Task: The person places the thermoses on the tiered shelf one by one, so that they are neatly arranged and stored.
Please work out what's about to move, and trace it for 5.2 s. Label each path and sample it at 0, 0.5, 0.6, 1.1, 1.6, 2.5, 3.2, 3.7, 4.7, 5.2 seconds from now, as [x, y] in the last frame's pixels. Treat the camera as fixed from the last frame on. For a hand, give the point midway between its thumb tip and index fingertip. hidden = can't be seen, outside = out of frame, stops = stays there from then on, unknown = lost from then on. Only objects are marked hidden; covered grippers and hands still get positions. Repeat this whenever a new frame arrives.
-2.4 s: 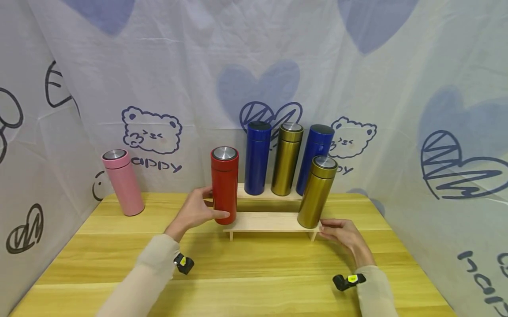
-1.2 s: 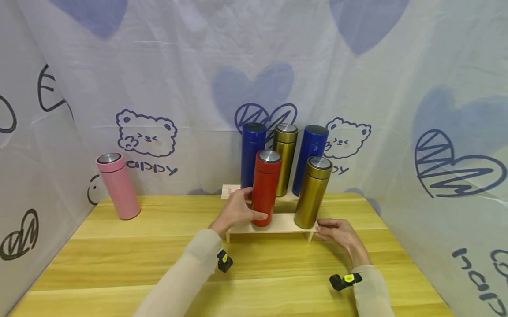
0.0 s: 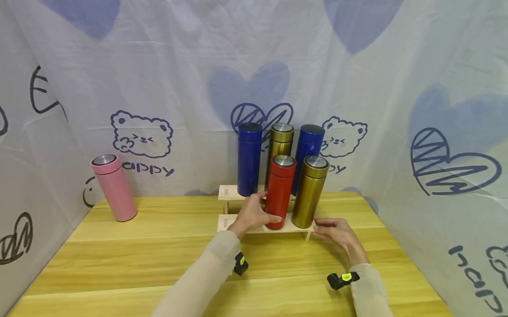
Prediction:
left hand: [273, 203] [273, 202] [272, 202] [273, 203] [273, 203] [272, 204] [240, 205] [214, 204] [163, 205] [135, 210]

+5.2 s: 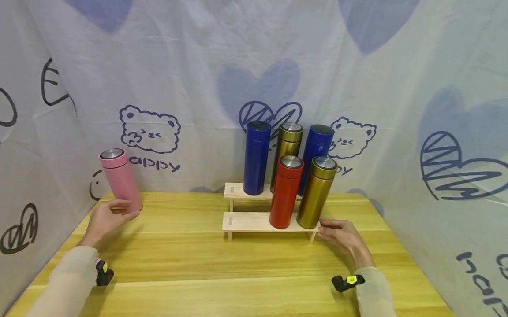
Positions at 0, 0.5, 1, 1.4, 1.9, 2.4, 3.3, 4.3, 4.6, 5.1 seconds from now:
pink thermos: [122, 182] [122, 182] [123, 182] [123, 182] [125, 185] [121, 187] [153, 189] [180, 193] [188, 193] [202, 188]
left hand: [141, 205] [127, 202] [132, 198] [132, 196] [133, 200] [133, 204] [161, 206] [184, 208] [192, 209] [204, 207]

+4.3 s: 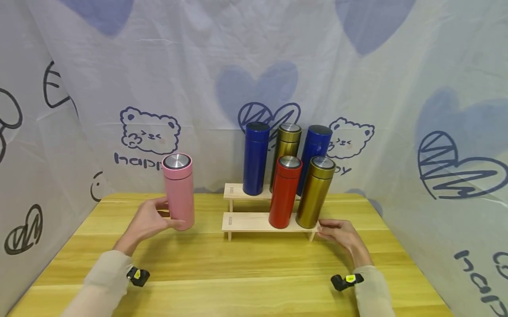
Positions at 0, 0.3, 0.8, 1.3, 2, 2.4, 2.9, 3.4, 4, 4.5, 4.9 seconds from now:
pink thermos: [180, 193] [188, 193] [202, 188] [214, 187] [230, 189] [236, 188] [243, 189] [248, 191] [253, 192] stops
left hand: [184, 208] [192, 209] [204, 207] [216, 206] [229, 208] [235, 207] [241, 207] [246, 209] [251, 211] stops

